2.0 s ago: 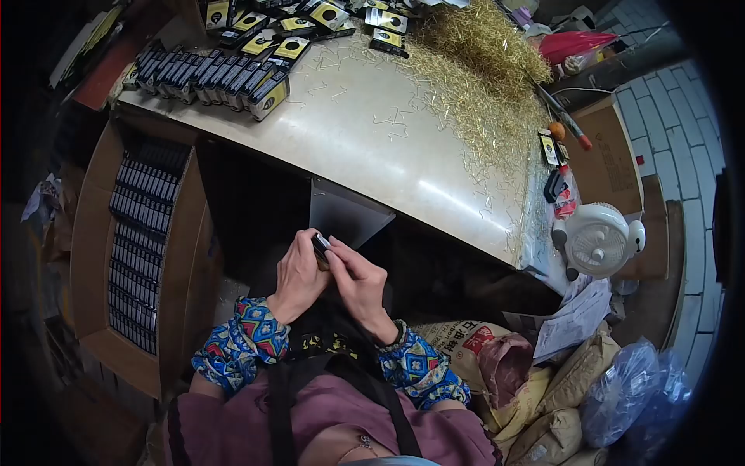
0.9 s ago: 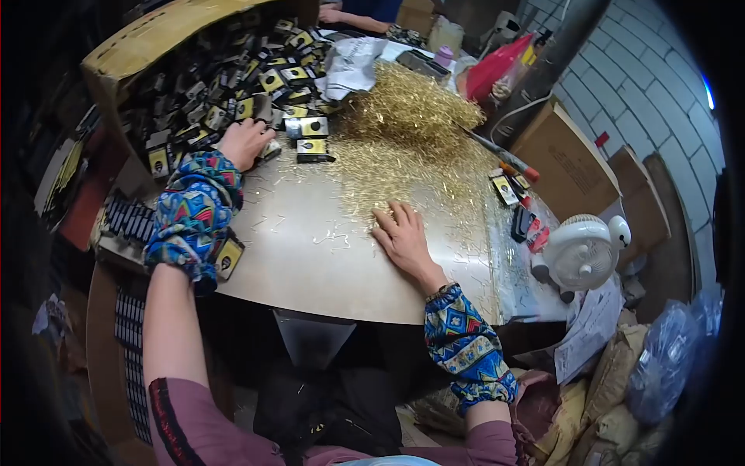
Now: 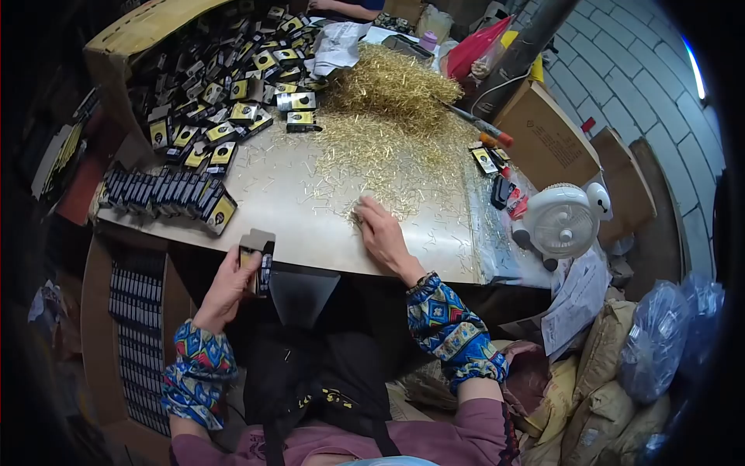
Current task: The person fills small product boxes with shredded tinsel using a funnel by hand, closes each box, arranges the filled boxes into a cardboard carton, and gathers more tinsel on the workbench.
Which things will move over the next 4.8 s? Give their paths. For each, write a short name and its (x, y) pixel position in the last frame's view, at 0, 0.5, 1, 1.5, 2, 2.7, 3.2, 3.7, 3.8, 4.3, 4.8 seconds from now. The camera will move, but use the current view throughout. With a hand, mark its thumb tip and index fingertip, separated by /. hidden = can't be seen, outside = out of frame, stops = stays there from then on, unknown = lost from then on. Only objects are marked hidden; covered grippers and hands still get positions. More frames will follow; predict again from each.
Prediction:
small black and yellow box: (256, 264) (267, 336) (295, 345) (290, 331) (280, 329) (296, 314) (297, 313) (296, 310) (299, 312) (298, 309) (353, 245)
left hand: (256, 250)/(260, 242) (267, 325)/(267, 317) (294, 331)/(292, 324) (305, 341)/(282, 321) (291, 334)/(259, 308) (303, 321)/(280, 298) (302, 317)/(282, 292) (300, 315)/(279, 285) (302, 316)/(285, 290) (303, 314)/(285, 295) (305, 300)/(283, 265)
right hand: (361, 217)/(359, 205) (308, 207)/(306, 192) (286, 286)/(280, 263) (296, 342)/(282, 328) (298, 336)/(296, 320) (294, 320)/(292, 296) (296, 322)/(295, 300) (298, 320)/(295, 300) (302, 316)/(300, 302) (296, 310)/(298, 300) (354, 255)/(354, 236)

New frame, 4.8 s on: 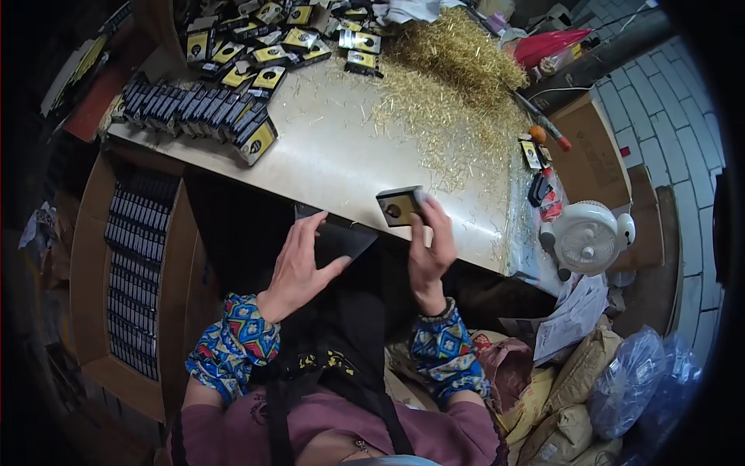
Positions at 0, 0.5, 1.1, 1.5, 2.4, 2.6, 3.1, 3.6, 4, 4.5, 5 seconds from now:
small black and yellow box: (400, 206) (327, 160) (280, 136) stops
small black and yellow box: (268, 79) (268, 79) (278, 76) (290, 48) (283, 289) (305, 298) (304, 286) (300, 289) (288, 289) (309, 271) (314, 265)
left hand: (340, 256)/(325, 213) (321, 171)/(322, 144) (283, 86)/(269, 60) (295, 67)/(285, 30) (287, 277)/(287, 271) (314, 284)/(312, 275) (324, 302)/(299, 272) (312, 295)/(294, 269) (306, 295)/(284, 266) (325, 282)/(303, 245) (327, 277)/(307, 234)
right hand: (405, 218)/(413, 199) (364, 197)/(373, 170) (408, 160)/(415, 144) (414, 178)/(420, 161) (329, 200)/(336, 173) (324, 228)/(324, 199) (318, 295)/(308, 278) (312, 304)/(300, 285) (330, 278)/(326, 267) (329, 274)/(331, 264) (342, 257)/(337, 247)

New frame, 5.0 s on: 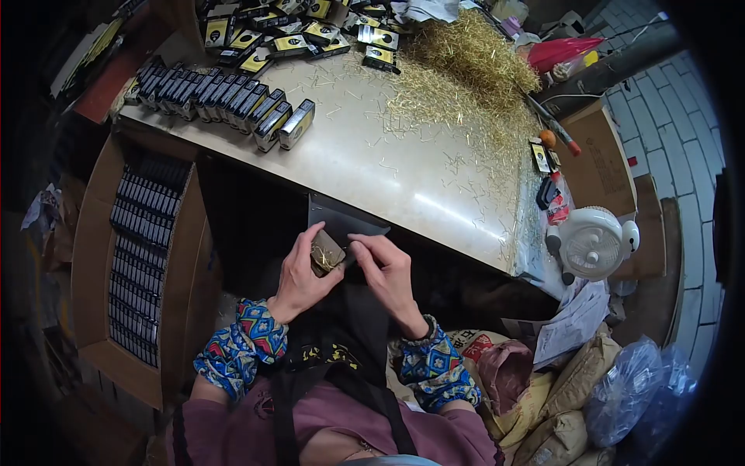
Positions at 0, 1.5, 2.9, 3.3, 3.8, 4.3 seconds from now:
small black and yellow box: (326, 254) (354, 240) (351, 239) (360, 233) (351, 228) (348, 231)
left hand: (338, 267)/(321, 222) (358, 257)/(341, 220) (357, 253)/(345, 201) (361, 255)/(347, 201) (361, 248)/(343, 203) (355, 247)/(340, 204)
right hand: (356, 247)/(351, 236) (361, 248)/(363, 223) (363, 243)/(363, 225) (390, 218)/(387, 212) (390, 224)/(390, 221) (380, 232)/(383, 228)

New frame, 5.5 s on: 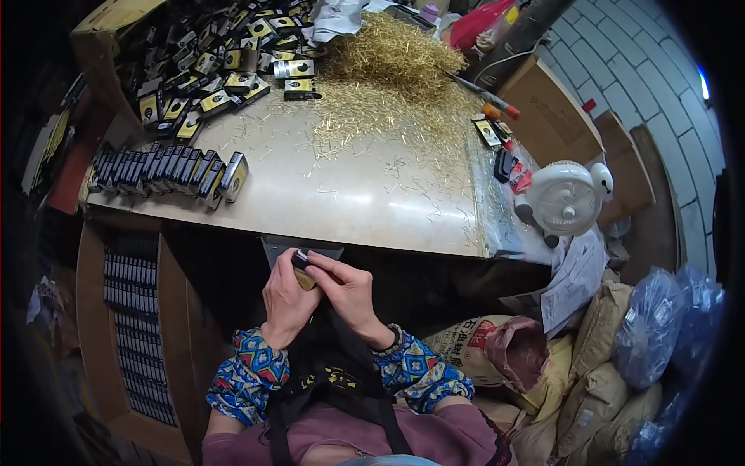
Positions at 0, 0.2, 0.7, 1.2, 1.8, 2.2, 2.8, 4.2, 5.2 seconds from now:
small black and yellow box: (304, 269) (310, 271) (302, 266) (307, 268) (307, 277) (296, 268) (346, 210) (325, 219) (244, 176)
left hand: (322, 277)/(292, 247) (326, 281)/(301, 251) (318, 276)/(296, 253) (324, 277)/(297, 252) (327, 284)/(296, 259) (315, 272)/(291, 257) (321, 272)/(299, 238) (292, 234)/(281, 208) (317, 258)/(316, 242)
right hand: (313, 270)/(312, 256) (317, 267)/(316, 254) (310, 274)/(310, 261) (314, 270)/(311, 253) (315, 278)/(315, 264) (309, 279)/(303, 266) (356, 220)/(356, 200) (329, 220)/(325, 206) (327, 253)/(327, 244)

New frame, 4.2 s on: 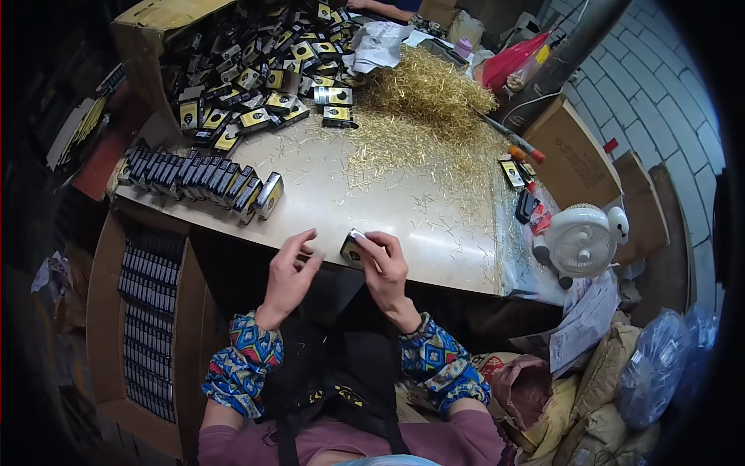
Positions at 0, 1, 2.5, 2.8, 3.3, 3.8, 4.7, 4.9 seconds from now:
small black and yellow box: (355, 247) (280, 195) stops
small black and yellow box: (338, 116) (338, 116) (338, 116) (338, 116) (343, 120) (320, 126) (278, 326) (306, 337)
left hand: (321, 257)/(313, 231) (343, 283)/(344, 268) (302, 282)/(311, 271) (297, 150)/(301, 147) (337, 134)/(330, 112) (329, 118)/(314, 136) (270, 312)/(275, 310) (307, 326)/(306, 320)
right hand: (359, 249)/(357, 235) (353, 279)/(354, 270) (376, 257)/(372, 249) (397, 220)/(393, 208) (362, 188)/(361, 172) (399, 221)/(399, 204) (372, 227)/(372, 209) (344, 233)/(350, 212)

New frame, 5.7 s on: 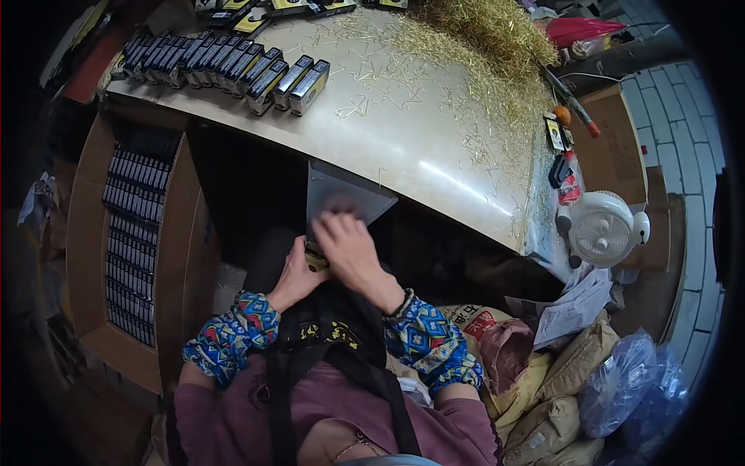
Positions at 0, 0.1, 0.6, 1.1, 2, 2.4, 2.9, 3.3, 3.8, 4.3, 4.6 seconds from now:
small black and yellow box: (314, 255) (314, 252) (300, 249) (318, 223) (333, 222) (339, 222) (366, 193) (331, 79) stops
small black and yellow box: (290, 5) (290, 5) (290, 5) (290, 5) (290, 5) (290, 5) (290, 5) (290, 4) outside (336, 134) (262, 220)
left hand: (331, 269)/(312, 238) (329, 267)/(307, 236) (314, 252)/(296, 231) (332, 244)/(309, 192) (347, 233)/(327, 194) (344, 238)/(333, 199) (366, 202)/(366, 167) (285, 17)/(280, 1) (351, 5)/outside (343, 163)/(334, 121) (263, 194)/(264, 193)
right hand: (328, 246)/(323, 225) (334, 269)/(318, 245) (342, 238)/(338, 227) (345, 233)/(344, 226) (346, 228)/(346, 212) (352, 225)/(353, 213) (390, 202)/(393, 187) (371, 81)/(374, 64) (445, 144)/(453, 125) (426, 132)/(438, 112) (415, 120)/(420, 99)

